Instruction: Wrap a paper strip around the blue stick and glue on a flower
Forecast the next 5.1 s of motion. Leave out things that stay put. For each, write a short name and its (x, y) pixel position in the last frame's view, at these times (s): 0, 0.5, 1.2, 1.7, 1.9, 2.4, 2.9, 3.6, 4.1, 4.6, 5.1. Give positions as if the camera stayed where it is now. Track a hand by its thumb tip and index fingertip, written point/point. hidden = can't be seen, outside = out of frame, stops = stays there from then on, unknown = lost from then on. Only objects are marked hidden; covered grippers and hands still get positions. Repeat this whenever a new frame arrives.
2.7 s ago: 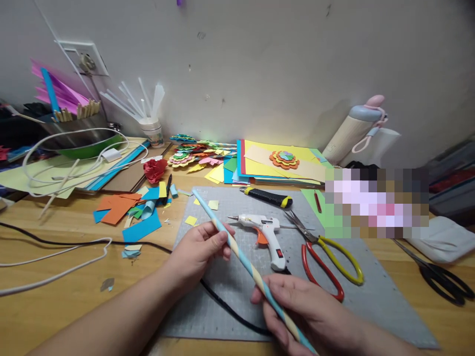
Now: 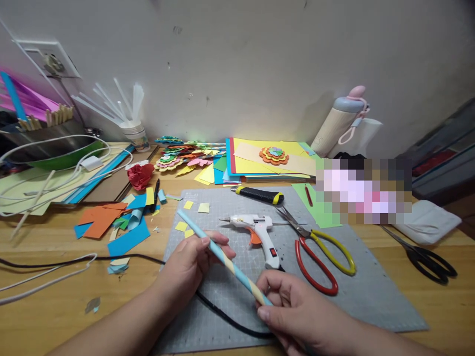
blue paper stick with cream spiral strip: (241, 277) (239, 281) (259, 286) (257, 277) (261, 277) (257, 274) (239, 270) (250, 315) (225, 320) (255, 299) (278, 279)
layered orange paper flower: (274, 155) (274, 155) (274, 155) (274, 155) (274, 155) (272, 154) (274, 136) (254, 256) (236, 262) (235, 255) (209, 230)
scissors with red and yellow handles: (311, 241) (311, 241) (310, 241) (329, 245) (342, 236) (343, 242) stops
left hand: (213, 236)/(225, 241) (210, 231)/(221, 235) (227, 241)/(233, 243) (227, 235)/(231, 240) (227, 236)/(231, 240) (223, 234)/(227, 238) (218, 240)/(223, 245) (217, 254)/(233, 256) (210, 269)/(217, 252) (231, 257)/(220, 217) (207, 230)/(208, 221)
right hand: (253, 311)/(259, 302) (276, 256)/(282, 268) (303, 247)/(311, 255) (336, 260)/(347, 259) (342, 250)/(358, 255) (271, 166)/(277, 152) (265, 139)/(283, 126) (263, 232)/(237, 240) (245, 267)/(235, 248) (246, 272)/(235, 258) (261, 265)/(256, 247)

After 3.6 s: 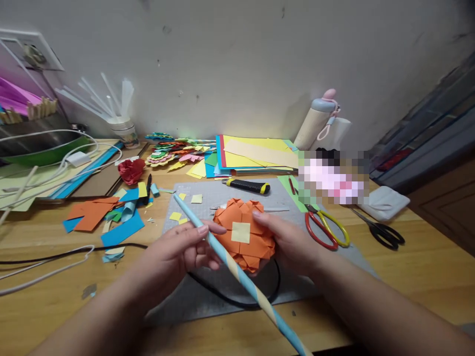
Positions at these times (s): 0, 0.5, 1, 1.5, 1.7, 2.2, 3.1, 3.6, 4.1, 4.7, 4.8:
blue paper stick with cream spiral strip: (237, 272) (217, 283) (242, 265) (261, 248) (247, 250) (253, 248) (252, 268) (242, 259) (253, 266) (248, 275) (246, 274)
layered orange paper flower: (242, 234) (227, 241) (227, 233) (202, 214) (203, 217) (207, 212) (210, 226) (207, 225) (207, 241) stops
left hand: (209, 227)/(223, 229) (203, 242)/(209, 231) (221, 228)/(211, 201) (199, 211)/(200, 207) (202, 216)/(204, 211) (201, 215)/(202, 202) (207, 222)/(205, 210) (202, 219)/(210, 213) (207, 234)/(193, 214) (206, 265)/(210, 256) (205, 263)/(208, 255)
right hand: (249, 210)/(227, 220) (234, 242)/(225, 230) (235, 244)/(225, 236) (247, 236)/(244, 225) (241, 252)/(231, 234) (244, 243)/(231, 227) (241, 252)/(226, 239) (240, 272)/(226, 244) (247, 270)/(226, 244) (250, 282)/(224, 256) (248, 278)/(223, 253)

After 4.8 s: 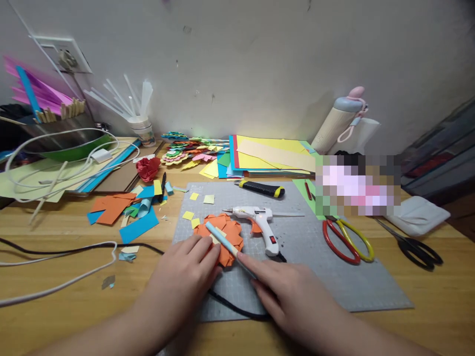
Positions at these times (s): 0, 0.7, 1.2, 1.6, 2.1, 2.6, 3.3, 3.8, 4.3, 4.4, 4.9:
blue paper stick with cream spiral strip: (260, 280) (262, 276) (275, 284) (273, 285) (253, 277) (164, 283) (188, 273) stops
white hot glue gun: (260, 219) (260, 219) (260, 219) (260, 219) (260, 219) (259, 217) (321, 217) (305, 229) (305, 230) (305, 230) (301, 232)
left hand: (217, 265)/(220, 256) (219, 269)/(222, 238) (219, 269)/(223, 240) (223, 268)/(224, 241) (236, 245)/(243, 243) (202, 246)/(201, 265) (210, 263)/(192, 285) (209, 263)/(196, 286) (208, 263)/(199, 281) stops
right hand: (261, 284)/(236, 256) (259, 277)/(237, 257) (267, 238)/(279, 246) (259, 269)/(265, 260) (235, 266)/(233, 257) (263, 234)/(272, 237) (316, 229)/(292, 222) (297, 235)/(285, 244) (295, 234)/(282, 240) (293, 235)/(280, 241) (288, 238)/(278, 244)

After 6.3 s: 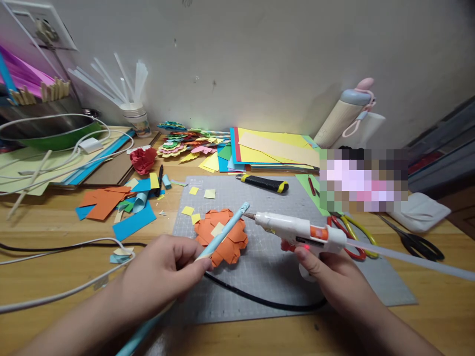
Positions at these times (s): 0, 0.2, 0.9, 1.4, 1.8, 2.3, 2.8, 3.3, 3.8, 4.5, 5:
white hot glue gun: (305, 233) (306, 233) (305, 237) (303, 241) (307, 242) (302, 243) (299, 246) (297, 249) (295, 255) (299, 258) (286, 263)
right hand: (292, 244)/(280, 240) (291, 244)/(281, 246) (290, 248)/(275, 241) (288, 253)/(278, 251) (292, 256)/(280, 253) (291, 259)/(285, 257) (289, 263)/(280, 252) (287, 265)/(281, 263) (284, 268)/(283, 274) (287, 270)/(283, 273) (279, 275)/(278, 277)

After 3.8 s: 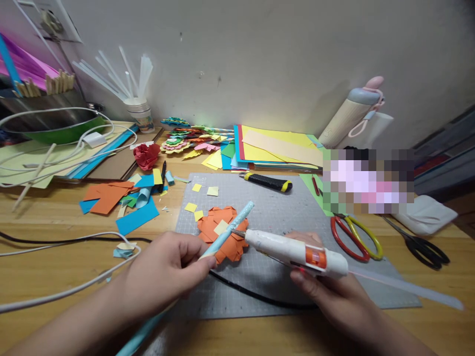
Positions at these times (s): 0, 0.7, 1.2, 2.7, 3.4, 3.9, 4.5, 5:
blue paper stick with cream spiral strip: (189, 273) (188, 274) (190, 276) (289, 264) (290, 271) (287, 270) (282, 275) (280, 278)
white hot glue gun: (300, 254) (304, 257) (290, 261) (300, 222) stops
left hand: (215, 257)/(209, 278) (215, 254)/(210, 278) (217, 256)/(216, 280) (200, 223)/(198, 218) (207, 245)/(211, 247) stops
right hand: (289, 266)/(288, 272) (292, 269)/(287, 272) (284, 273)/(282, 275) (296, 273)/(282, 260) (297, 277)/(280, 257) (294, 277)/(277, 258) (292, 287)/(277, 270) (292, 294)/(274, 272)

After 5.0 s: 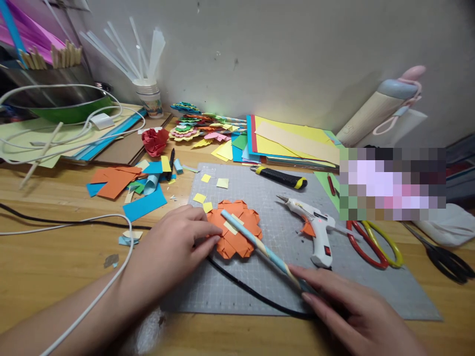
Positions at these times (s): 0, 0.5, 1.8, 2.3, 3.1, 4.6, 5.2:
blue paper stick with cream spiral strip: (292, 277) (290, 276) (289, 272) (288, 272) (290, 271) (296, 279) (287, 268)
white hot glue gun: (316, 222) (316, 222) (316, 222) (324, 214) (338, 200) outside (291, 211)
left hand: (218, 236)/(222, 240) (217, 238)/(222, 240) (247, 262)/(239, 228) (253, 280)/(246, 238) (253, 280)/(246, 239) (235, 257)/(248, 241) (223, 261)/(245, 237)

